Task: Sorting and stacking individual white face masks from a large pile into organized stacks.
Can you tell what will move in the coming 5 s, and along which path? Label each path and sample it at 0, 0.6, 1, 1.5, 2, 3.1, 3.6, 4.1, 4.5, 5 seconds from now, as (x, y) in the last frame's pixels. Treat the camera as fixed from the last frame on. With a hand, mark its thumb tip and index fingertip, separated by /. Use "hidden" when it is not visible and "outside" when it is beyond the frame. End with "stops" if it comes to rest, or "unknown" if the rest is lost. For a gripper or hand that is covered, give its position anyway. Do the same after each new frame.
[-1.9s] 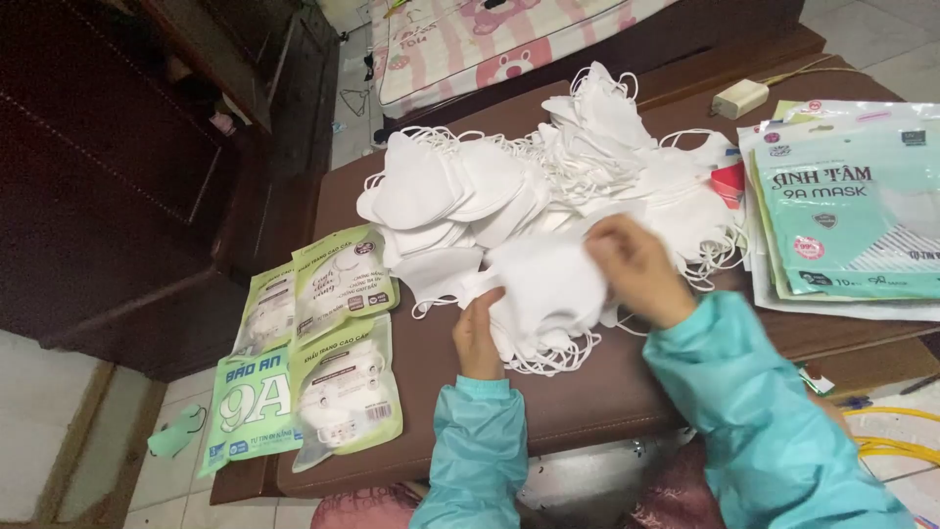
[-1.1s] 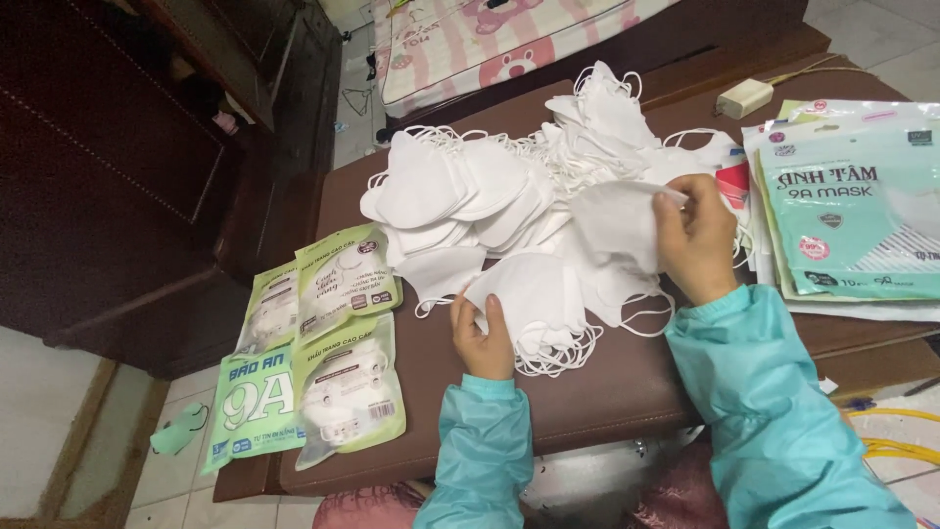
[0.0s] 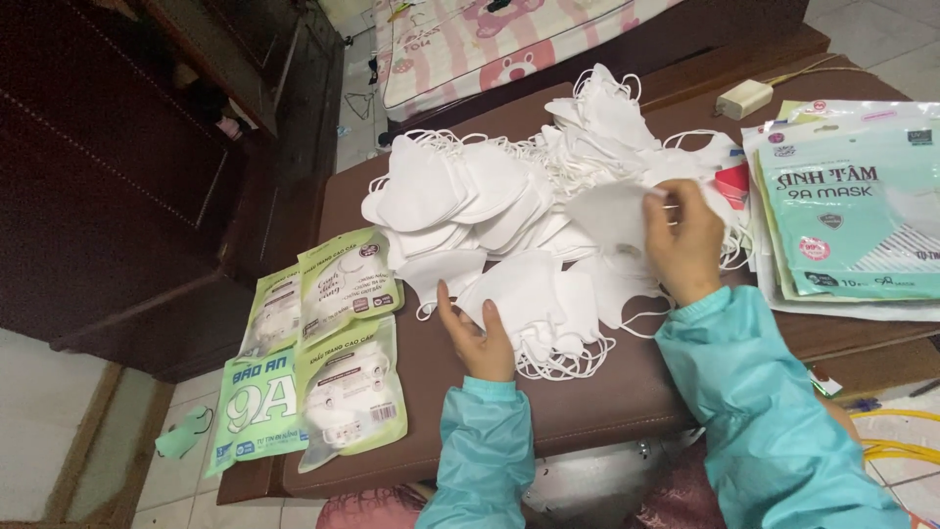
stack of white face masks: (521, 309) (517, 308) (492, 300) (502, 301) (516, 307) (509, 314) (488, 303) (501, 305) (521, 313) (481, 303)
white face mask: (614, 229) (514, 288) (489, 288) hidden hidden hidden hidden hidden hidden hidden
white face mask: hidden hidden (574, 288) (590, 235) (533, 288) hidden hidden hidden hidden hidden
white face mask: hidden hidden hidden hidden hidden (557, 303) (487, 293) hidden hidden hidden
white face mask: hidden hidden hidden hidden hidden hidden (562, 303) (592, 243) (531, 291) (477, 288)
left hand: (485, 306)/(437, 288) (487, 302)/(444, 285) (465, 306)/(419, 293) (472, 308)/(473, 289) (480, 303)/(483, 306) (472, 303)/(482, 289) (455, 293)/(461, 292) (470, 300)/(447, 290) (493, 301)/(479, 287) (452, 305)/(449, 299)
right hand: (653, 198)/(660, 189) (578, 274)/(590, 249) (593, 268)/(596, 256) (656, 207)/(652, 199) (580, 261)/(583, 247) (584, 263)/(577, 252) (569, 290)/(588, 247) (633, 224)/(639, 219) (557, 276)/(562, 268) (571, 288)/(577, 269)

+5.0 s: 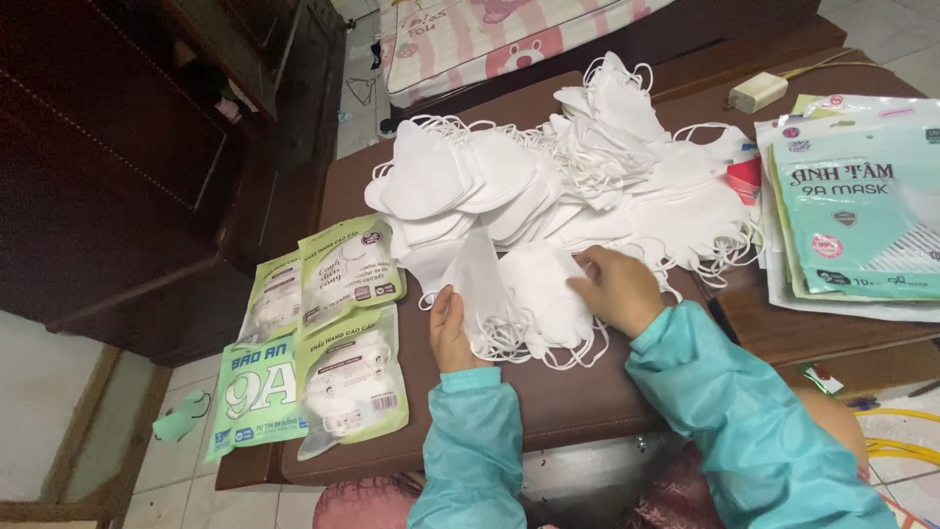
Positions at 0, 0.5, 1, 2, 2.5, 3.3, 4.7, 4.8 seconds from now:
stack of white face masks: (482, 294) (512, 300) (515, 308) (502, 295) (538, 279) (538, 286) (556, 287) (554, 281)
white face mask: (546, 289) (574, 237) (536, 264) (501, 283) hidden hidden hidden hidden
bunch of white face masks: hidden hidden hidden (595, 253) (628, 259) (645, 236) stops
white face mask: hidden hidden hidden hidden (625, 266) (542, 274) hidden hidden
left hand: (453, 296)/(450, 289) (473, 292)/(468, 284) (486, 293)/(479, 283) (468, 287)/(468, 277) (511, 267)/(504, 264) (523, 280)/(489, 253) (541, 281)/(510, 255) (535, 280)/(484, 249)
right hand: (573, 281)/(580, 262) (615, 225)/(617, 222) (577, 248)/(579, 244) (612, 243)/(633, 187) (652, 236)/(663, 227) (570, 254)/(582, 241) (588, 240)/(580, 226) (614, 226)/(612, 209)

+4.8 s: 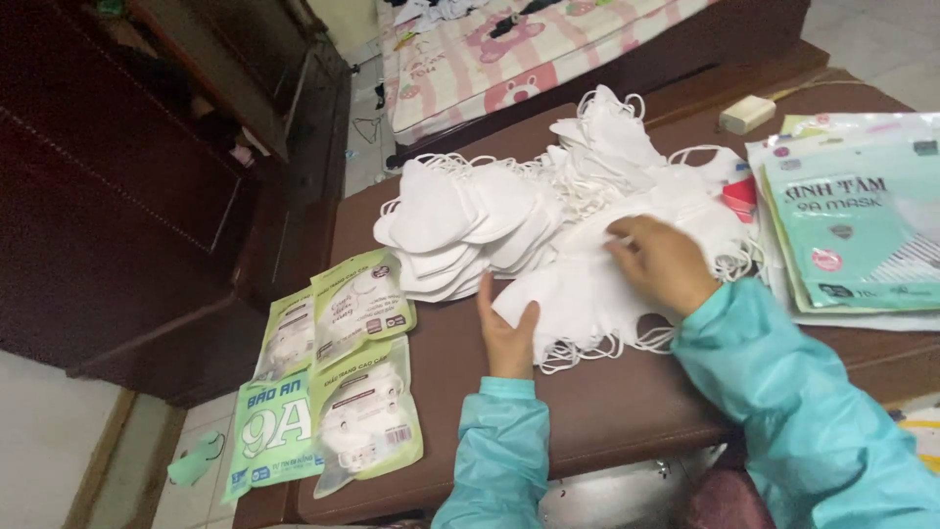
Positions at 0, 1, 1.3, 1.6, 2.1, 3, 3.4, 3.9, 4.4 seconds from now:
white face mask: hidden hidden (613, 247) (613, 244) (571, 287) (550, 308) hidden hidden hidden
white face mask: hidden hidden hidden hidden hidden (612, 242) (561, 311) (558, 311) hidden
white face mask: hidden hidden hidden hidden hidden hidden hidden (623, 223) (585, 273)
left hand: (539, 308)/(488, 280) (528, 310)/(480, 278) (532, 310)/(533, 299) (531, 311)/(534, 299) (515, 298)/(530, 293) (519, 297)/(530, 293) (532, 309)/(534, 298) (544, 317)/(542, 308) (521, 307)/(535, 309)
right hand: (612, 253)/(609, 236) (611, 242)/(611, 221) (635, 252)/(642, 222) (633, 249)/(641, 225) (582, 275)/(586, 255) (660, 203)/(667, 193) (614, 237)/(619, 219) (639, 222)/(648, 213) (622, 240)/(632, 234)

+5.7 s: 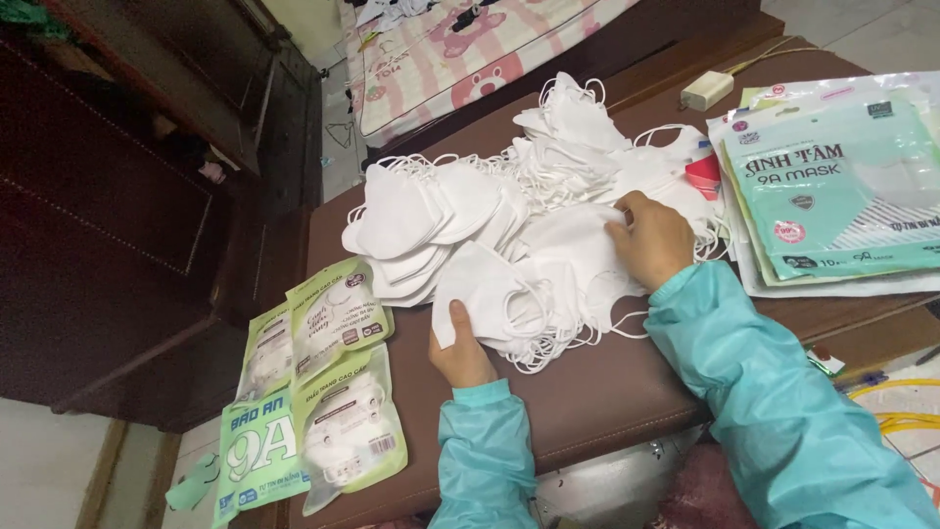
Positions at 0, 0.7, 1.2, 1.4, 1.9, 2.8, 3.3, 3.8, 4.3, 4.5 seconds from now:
stack of white face masks: (488, 298) (515, 312) (508, 325) (517, 326) (514, 315) (469, 308) (465, 309) (464, 310) (473, 306) (493, 306)
bunch of white face masks: (585, 264) (585, 264) hidden hidden hidden (557, 263) (579, 270) stops
white face mask: (580, 242) (615, 212) (546, 278) (528, 289) (510, 304) hidden hidden hidden hidden hidden
white face mask: hidden hidden hidden hidden hidden hidden hidden (601, 250) (565, 251) (570, 261)
left hand: (460, 296)/(444, 296) (490, 295)/(478, 286) (451, 294)/(474, 278) (493, 290)/(482, 274) (489, 299)/(478, 286) (447, 302)/(457, 288) (438, 306)/(448, 291) (436, 304)/(444, 291) (453, 304)/(451, 294) (472, 296)/(466, 289)
right hand: (612, 226)/(620, 210) (641, 185)/(647, 165) (562, 251)/(561, 236) (559, 251)/(564, 233) (551, 258)/(550, 233) (593, 257)/(607, 183) (516, 328)/(521, 273) (525, 331)/(519, 285) (603, 234)/(601, 199) (592, 248)/(590, 212)

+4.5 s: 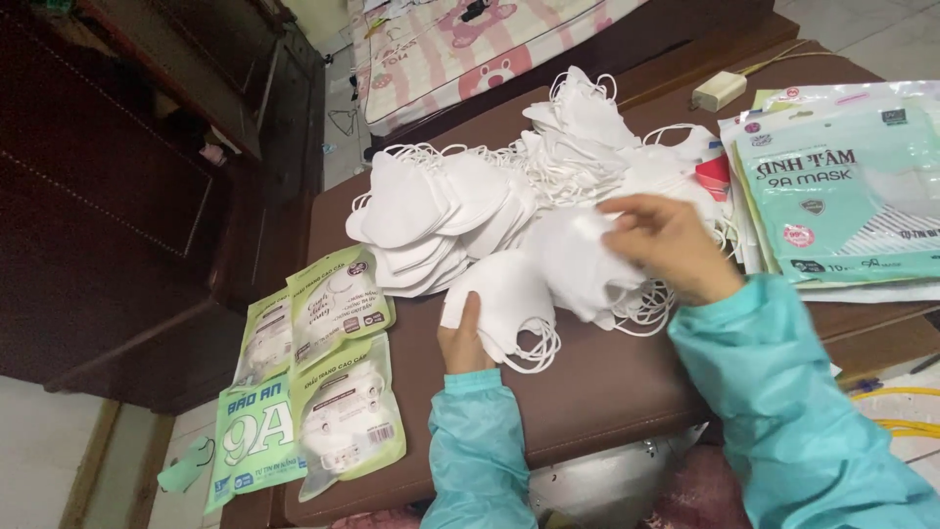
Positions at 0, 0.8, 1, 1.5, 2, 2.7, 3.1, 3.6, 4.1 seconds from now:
stack of white face masks: (499, 301) (524, 309) (526, 310) (526, 311) (529, 312) (526, 313) (532, 310) (518, 303) (526, 305)
white face mask: (579, 259) (524, 302) hidden hidden hidden hidden hidden hidden hidden
white face mask: hidden (606, 246) (606, 246) (609, 250) (596, 250) (577, 254) (530, 299) (513, 291) hidden
left hand: (479, 290)/(472, 283) (494, 306)/(493, 297) (493, 307)/(495, 296) (494, 307)/(497, 297) (493, 305)/(496, 293) (486, 293)/(493, 289) (497, 297)/(491, 293) (462, 300)/(461, 292) (472, 304)/(476, 284)
right hand: (604, 247)/(602, 210) (633, 249)/(658, 186) (639, 242)/(658, 194) (652, 220)/(654, 213) (638, 200)/(639, 195) (627, 212)/(628, 204) (566, 252)/(567, 242) (650, 233)/(651, 217) (644, 237)/(647, 224)

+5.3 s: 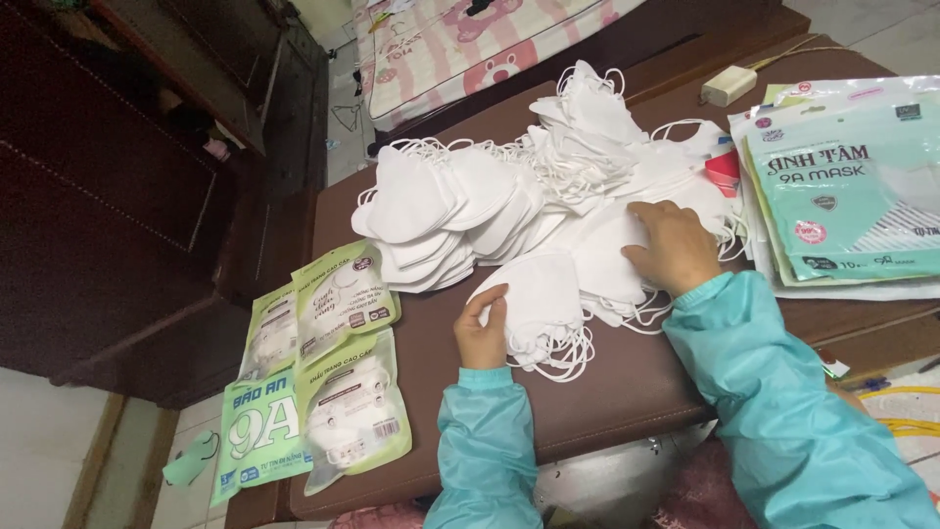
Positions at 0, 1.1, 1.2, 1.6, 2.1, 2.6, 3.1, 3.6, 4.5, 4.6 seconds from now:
stack of white face masks: (535, 304) (540, 311) (539, 308) (536, 301) (528, 303) (528, 310) (467, 296) (474, 295) (524, 316) (527, 313)
white face mask: (605, 250) (541, 273) (535, 276) (531, 282) (522, 287) hidden hidden hidden hidden hidden
white face mask: hidden hidden hidden (616, 258) (607, 256) (567, 256) (469, 288) hidden hidden hidden
white face mask: hidden hidden hidden hidden hidden hidden (530, 308) (527, 311) (532, 266) (522, 284)
left hand: (502, 301)/(503, 288) (500, 294)/(501, 288) (499, 294)/(499, 288) (501, 294)/(496, 295) (497, 297)/(465, 277) (496, 292)/(494, 283) (465, 302)/(442, 285) (459, 304)/(454, 290) (460, 301)/(495, 287) (486, 302)/(498, 290)
right hand: (631, 249)/(636, 209) (585, 247)/(592, 220) (624, 220)/(631, 197) (637, 227)/(658, 182) (635, 247)/(643, 229) (609, 222)/(612, 210) (554, 284)/(565, 250) (549, 306)/(546, 280) (584, 274)/(577, 251) (564, 289)/(555, 269)

